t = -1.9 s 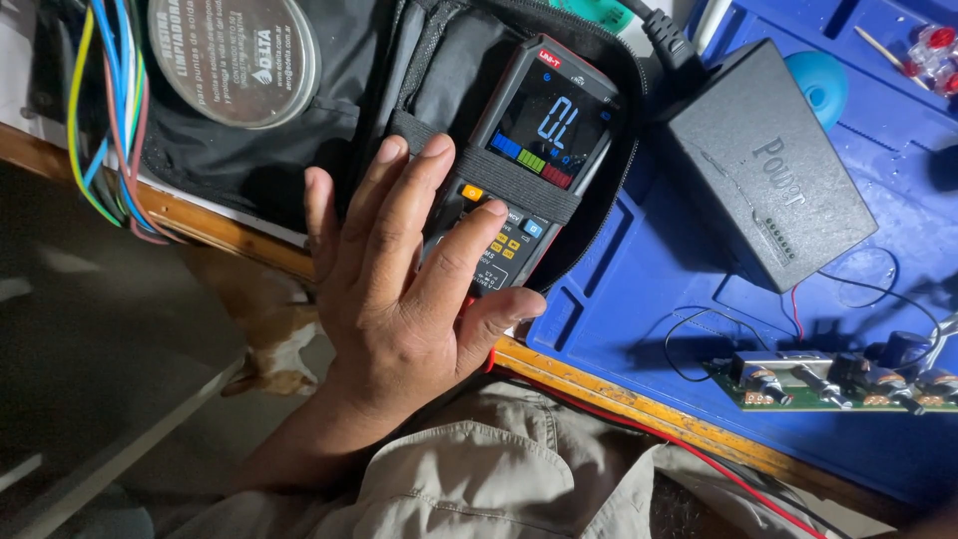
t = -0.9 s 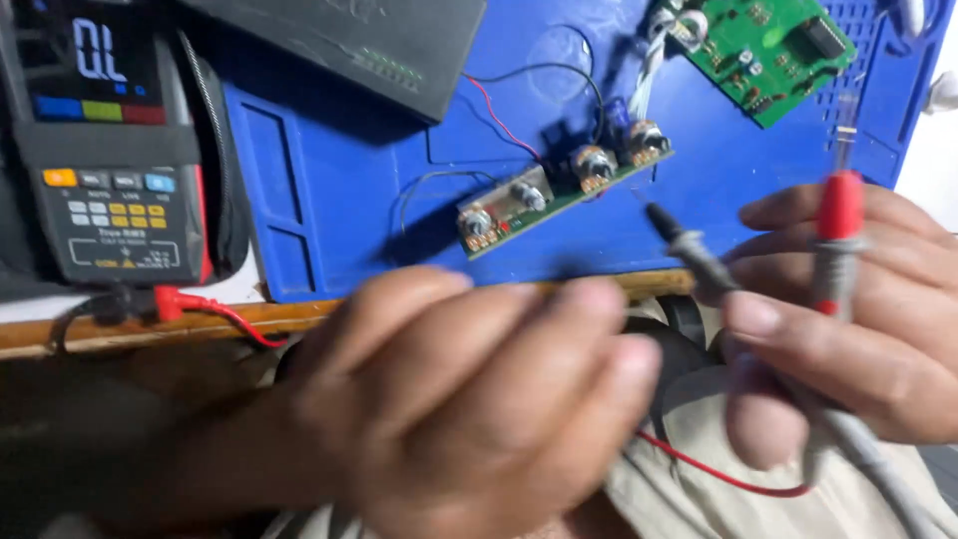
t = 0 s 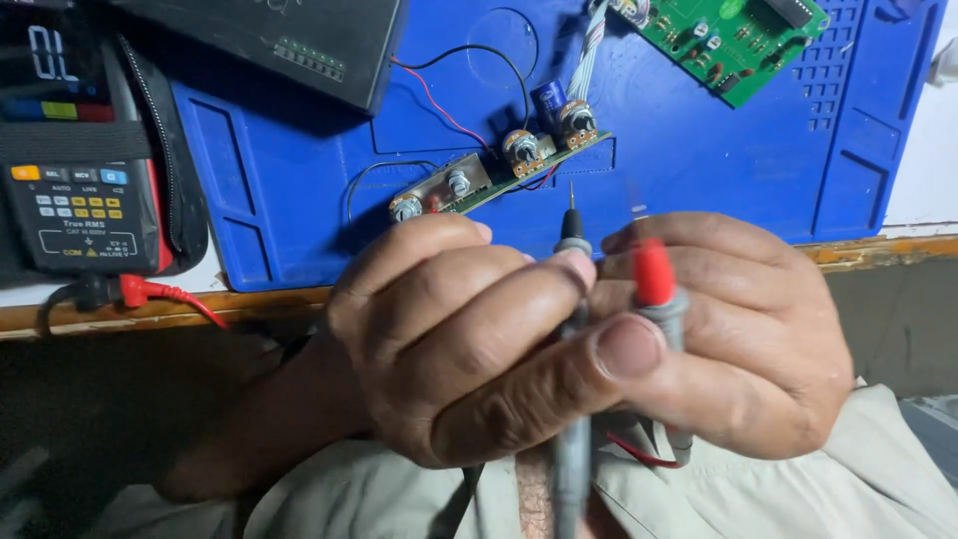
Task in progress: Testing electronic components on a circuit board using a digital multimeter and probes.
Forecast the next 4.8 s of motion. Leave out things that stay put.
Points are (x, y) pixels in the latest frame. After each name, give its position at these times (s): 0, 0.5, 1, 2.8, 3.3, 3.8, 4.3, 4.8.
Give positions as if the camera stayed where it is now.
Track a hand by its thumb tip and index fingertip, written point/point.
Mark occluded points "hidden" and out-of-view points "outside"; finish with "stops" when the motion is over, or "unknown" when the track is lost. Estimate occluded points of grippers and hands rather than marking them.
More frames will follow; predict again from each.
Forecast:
red-tipped grey multimeter probe: (665, 332) (831, 213) (800, 200) hidden hidden hidden (816, 200) (818, 202)
black-tipped grey multimeter probe: (572, 397) (466, 335) (469, 325) (537, 276) (537, 275) (519, 292) (477, 315) (433, 338)
left hand: (593, 339)/(617, 328) (523, 266)/(508, 250) (527, 229)/(515, 227) (552, 229)/(527, 214) (554, 222)/(521, 215) (528, 242)/(513, 226) (517, 230)/(512, 241) (485, 286)/(468, 265)
right hand: (609, 377)/(626, 344) (874, 279)/(776, 143) (799, 230)/(725, 144) unknown

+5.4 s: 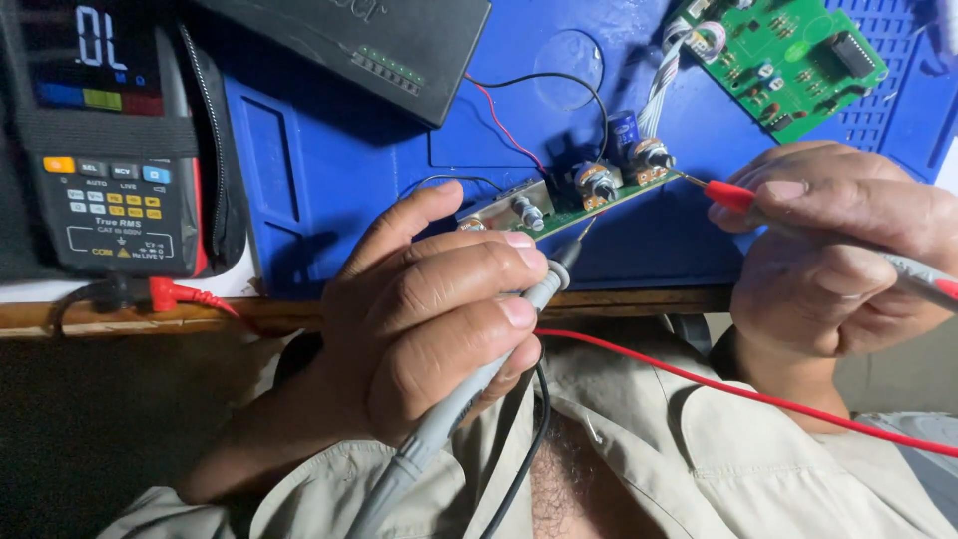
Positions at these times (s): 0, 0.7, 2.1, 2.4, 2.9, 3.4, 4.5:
red-tipped grey multimeter probe: (868, 255) (816, 289) (811, 278) (815, 279) (818, 274) hidden (764, 191)
black-tipped grey multimeter probe: (464, 392) (477, 387) (491, 378) (494, 382) (489, 384) (499, 394) (519, 368)
left hand: (524, 352)/(512, 319) (531, 346)/(511, 312) (540, 321)/(524, 301) (538, 310)/(529, 309) (540, 317)/(526, 301) (551, 313)/(533, 315) (543, 315)/(513, 327)
right hand: (849, 255)/(781, 189) (830, 315)/(758, 238) (797, 290)/(723, 230) (793, 280)/(715, 232) (797, 283)/(723, 228) (801, 257)/(744, 222) (789, 192)/(773, 188)

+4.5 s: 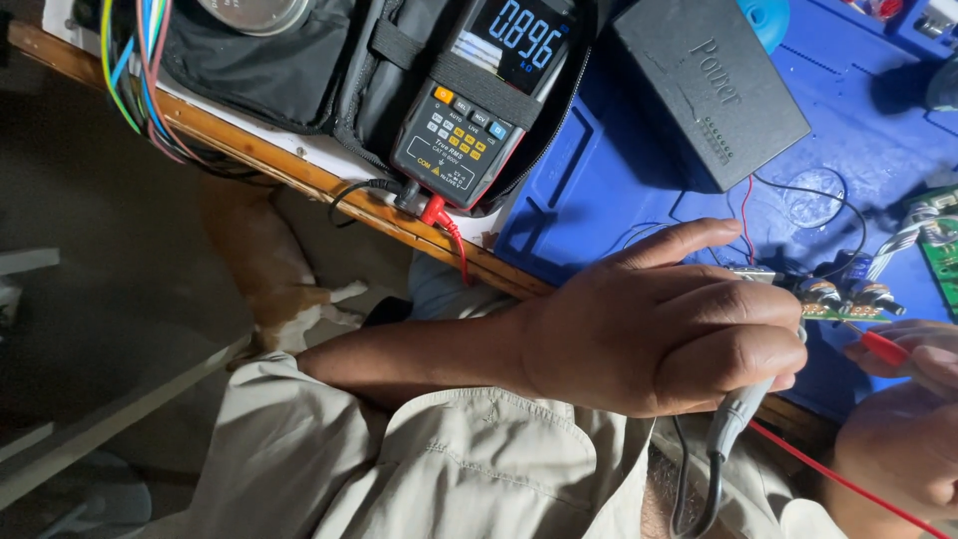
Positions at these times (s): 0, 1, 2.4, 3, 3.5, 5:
red-tipped grey multimeter probe: (913, 362) outside (899, 362) outside outside (915, 386)
black-tipped grey multimeter probe: (748, 392) (733, 395) (754, 398) (727, 400) (730, 400) (757, 404)
right hand: (941, 373)/(921, 364) outside/(922, 378) (951, 390)/(908, 369) (909, 357)/(901, 344) (839, 314)/(874, 305) (845, 299)/(854, 322)

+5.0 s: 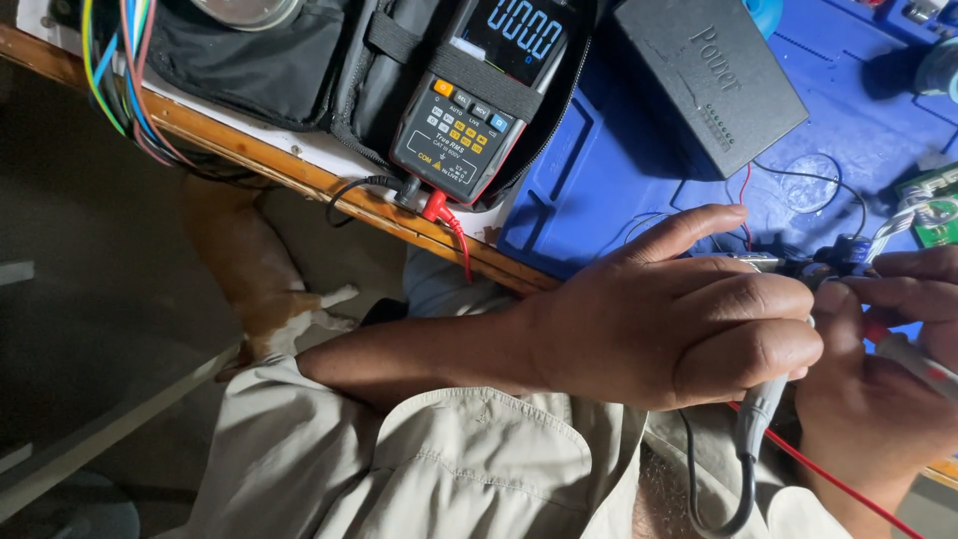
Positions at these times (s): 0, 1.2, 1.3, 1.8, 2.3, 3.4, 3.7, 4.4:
red-tipped grey multimeter probe: (916, 361) (917, 362) (917, 362) (918, 369) outside outside outside outside
black-tipped grey multimeter probe: (771, 383) (773, 388) (773, 388) (772, 391) (742, 382) (757, 389) stops
left hand: (784, 350)/(799, 347) (785, 332)/(800, 345) (787, 338)/(802, 345) (785, 359)/(801, 346) (787, 339)/(788, 335) (804, 352)/(811, 343) (803, 348)/(812, 343) (808, 341)/(815, 340)
right hand: (844, 279)/(855, 301) (837, 280)/(845, 284) (836, 283)/(841, 283) (830, 287)/(842, 280) outside/(905, 296) (874, 357)/(897, 350) (875, 358)/(903, 354) (903, 335)/(910, 347)

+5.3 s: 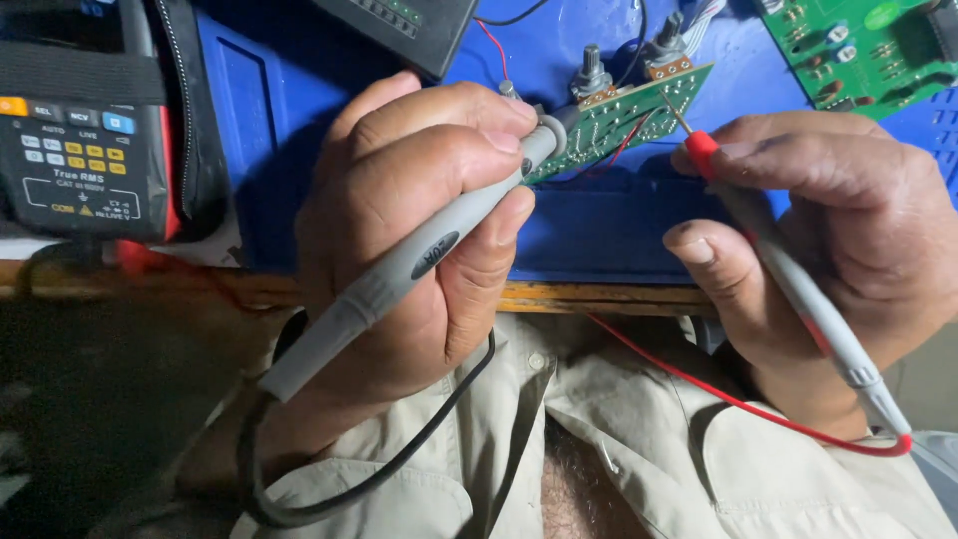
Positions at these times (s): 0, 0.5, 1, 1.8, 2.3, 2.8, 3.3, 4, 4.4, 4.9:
red-tipped grey multimeter probe: (786, 277) (759, 258) (781, 256) (825, 256) (827, 249) (825, 248) (824, 247) (824, 269) (804, 284) (794, 293)
black-tipped grey multimeter probe: (424, 252) (412, 245) (424, 370) (420, 236) (412, 211) (418, 229) (411, 235) (470, 318) (439, 344) (489, 377)
narrow green circuit board with potentiometers: (587, 132) (590, 120) (581, 137) (623, 141) (642, 140) (642, 142) (641, 144) (624, 145) (601, 167) (587, 173)
left hand: (504, 201)/(496, 156) (503, 203)/(497, 140) (448, 334)/(467, 303) (553, 256)/(425, 148) (505, 254)/(378, 134) (491, 266)/(381, 145) (429, 269)/(351, 149) (559, 325)/(525, 228) (517, 344)/(517, 274) (566, 355)/(552, 283)
right hand: (676, 228)/(744, 166) (669, 222)/(711, 123) (713, 215)/(726, 95) (731, 179)/(736, 53) (736, 161)/(745, 48) (733, 161)/(743, 50) (732, 163)/(741, 52) (743, 176)/(741, 81) (708, 170)/(724, 142) (689, 171)/(728, 183)

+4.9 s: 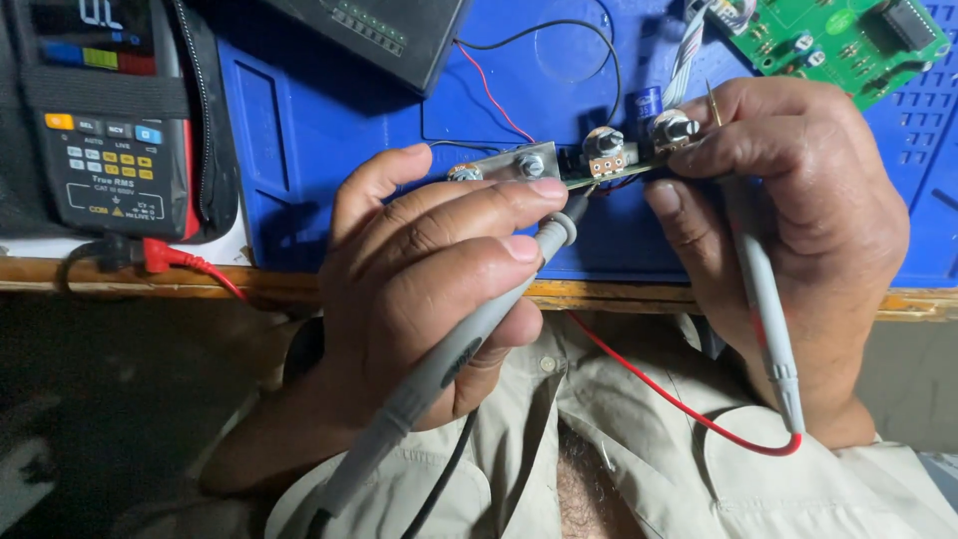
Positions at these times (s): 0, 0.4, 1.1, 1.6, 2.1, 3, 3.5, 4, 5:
red-tipped grey multimeter probe: (757, 277) (757, 280) (775, 266) (875, 254) (847, 246) (840, 232) hidden hidden hidden
black-tipped grey multimeter probe: (457, 344) (485, 321) (694, 255) (675, 264) (703, 292) (724, 289) (717, 245) (684, 213) (691, 223)
narrow green circuit board with potentiometers: (566, 169) (580, 171) (665, 155) (673, 158) (676, 152) (663, 151) hidden hidden hidden
left hand: (525, 324)/(517, 262) (549, 295)/(544, 225) (645, 213)/(647, 156) (636, 218)/(646, 165) (649, 217)/(649, 170) (663, 234)/(638, 183) (659, 245)/(655, 174) (650, 228)/(632, 158) (651, 234)/(636, 175)
right hand: (657, 164)/(692, 174) (658, 167)/(695, 175) (647, 169)/(692, 174) (817, 269)/(710, 161) (747, 232)/(693, 172) (740, 164)/(679, 175) (724, 165)/(725, 159) (706, 164)/(683, 119) (680, 222)/(665, 112)

